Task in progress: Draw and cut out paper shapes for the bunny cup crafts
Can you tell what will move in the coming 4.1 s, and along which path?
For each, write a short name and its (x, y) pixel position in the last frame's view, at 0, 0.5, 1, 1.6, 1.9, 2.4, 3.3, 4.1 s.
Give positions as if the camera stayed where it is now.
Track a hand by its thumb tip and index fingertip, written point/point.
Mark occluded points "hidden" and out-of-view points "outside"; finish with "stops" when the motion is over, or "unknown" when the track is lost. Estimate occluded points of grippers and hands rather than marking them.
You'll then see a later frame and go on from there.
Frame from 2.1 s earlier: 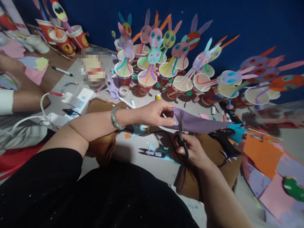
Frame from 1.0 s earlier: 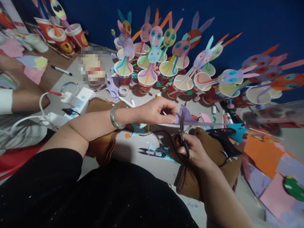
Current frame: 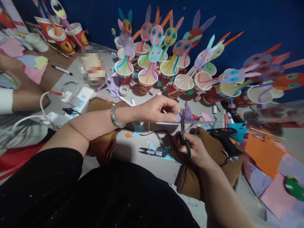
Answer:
left hand: (176, 120)/(170, 117) (185, 124)/(171, 118) (180, 123)/(169, 119) (180, 124)/(170, 120) (180, 124)/(171, 121) (179, 122)/(171, 121) (178, 120)/(171, 119) (175, 120)/(170, 119)

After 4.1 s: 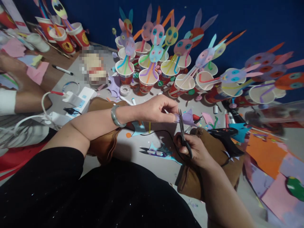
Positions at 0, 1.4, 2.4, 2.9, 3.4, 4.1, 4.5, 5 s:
black-handled scissors: (183, 134) (182, 135) (183, 128) (181, 130) (178, 131) (187, 130) (213, 127) (218, 129)
lavender paper sheet: (189, 120) (187, 126) (185, 118) (167, 125) (158, 135) (172, 126) (186, 113) (193, 113)
small lavender paper cutout: hidden (176, 121) (171, 107) hidden hidden hidden hidden hidden
left hand: (176, 120)/(171, 119) (175, 119)/(170, 122) (171, 105)/(168, 110) unknown
right hand: (180, 150)/(182, 148) (179, 150)/(179, 147) (176, 141)/(178, 141) (171, 139)/(177, 141) (169, 141)/(176, 142) (180, 140)/(178, 143) (192, 132)/(189, 134) (190, 127)/(195, 133)

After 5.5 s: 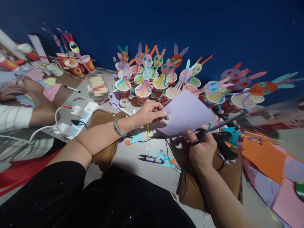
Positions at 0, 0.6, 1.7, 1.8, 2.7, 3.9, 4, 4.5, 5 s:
black-handled scissors: (210, 130) (210, 136) (172, 136) (174, 135) (175, 136) stops
lavender paper sheet: (185, 114) (168, 109) (171, 116) (173, 114) (175, 114) stops
left hand: (171, 113)/(163, 114) (164, 102)/(160, 105) (170, 118)/(165, 117) (171, 120)/(166, 119) (173, 123)/(167, 121) stops
right hand: (186, 129)/(192, 134) (183, 135)/(189, 136) (169, 145)/(169, 147) (170, 145)/(169, 147) (173, 145)/(171, 148) (175, 146)/(174, 150) (175, 146)/(174, 150) (176, 148)/(174, 150) (176, 149)/(175, 151)

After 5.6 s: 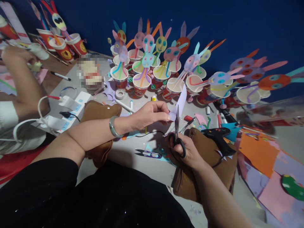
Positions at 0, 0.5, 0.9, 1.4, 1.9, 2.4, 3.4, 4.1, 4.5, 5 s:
black-handled scissors: (177, 134) (176, 133) (176, 134) (176, 135) (176, 135) (175, 133) (171, 135) (170, 136) (174, 139) (174, 139)
lavender paper sheet: (181, 106) (178, 110) (177, 113) (178, 111) (176, 114) (174, 116) (180, 109) (180, 107) (176, 104) (179, 113)
left hand: (171, 119)/(165, 115) (172, 118)/(166, 115) (172, 118)/(165, 115) (171, 119)/(165, 116) (170, 118)/(165, 115) (174, 120)/(167, 116) (170, 112)/(163, 113) (170, 110)/(161, 113) (166, 103)/(158, 106) (169, 107)/(161, 109)
right hand: (175, 147)/(173, 147) (175, 147)/(174, 147) (175, 148)/(173, 147) (175, 150)/(174, 147) (174, 150)/(174, 147) (172, 147)/(173, 146) (170, 150)/(168, 147) (169, 152)/(169, 149) (176, 156)/(176, 154) (177, 156)/(176, 154)

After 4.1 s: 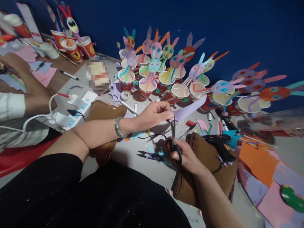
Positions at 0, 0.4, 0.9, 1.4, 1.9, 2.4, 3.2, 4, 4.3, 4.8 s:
lavender paper sheet: (185, 111) (181, 108) (183, 117) (187, 120) (184, 122) (182, 121) (183, 121) stops
left hand: (175, 114)/(167, 116) (172, 107)/(163, 109) (174, 111)/(167, 112) (177, 116)/(169, 117) (177, 118)/(167, 119) (178, 123)/(170, 123) (181, 125)/(168, 125) (181, 125)/(169, 125) (181, 126)/(168, 125) (178, 126)/(168, 125)
right hand: (172, 154)/(171, 152) (179, 159)/(178, 157) (180, 158)/(178, 157) (180, 155)/(176, 155) (180, 153)/(173, 154) (180, 152)/(173, 153) (177, 150)/(173, 150) (179, 151)/(173, 152) stops

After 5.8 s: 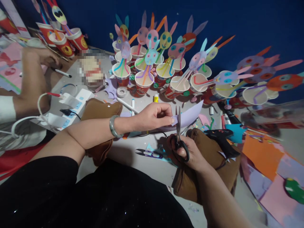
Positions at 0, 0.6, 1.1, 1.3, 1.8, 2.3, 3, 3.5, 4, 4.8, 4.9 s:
lavender paper sheet: (184, 118) (184, 118) (184, 119) (183, 119) (182, 120) (175, 121) (181, 123) (180, 124) (181, 124) (183, 128) (182, 128)
left hand: (177, 122)/(168, 121) (178, 121)/(168, 120) (175, 119)/(168, 119) (175, 120)/(168, 120) (175, 120)/(168, 120) (182, 125)/(171, 120) (176, 124)/(169, 123) stops

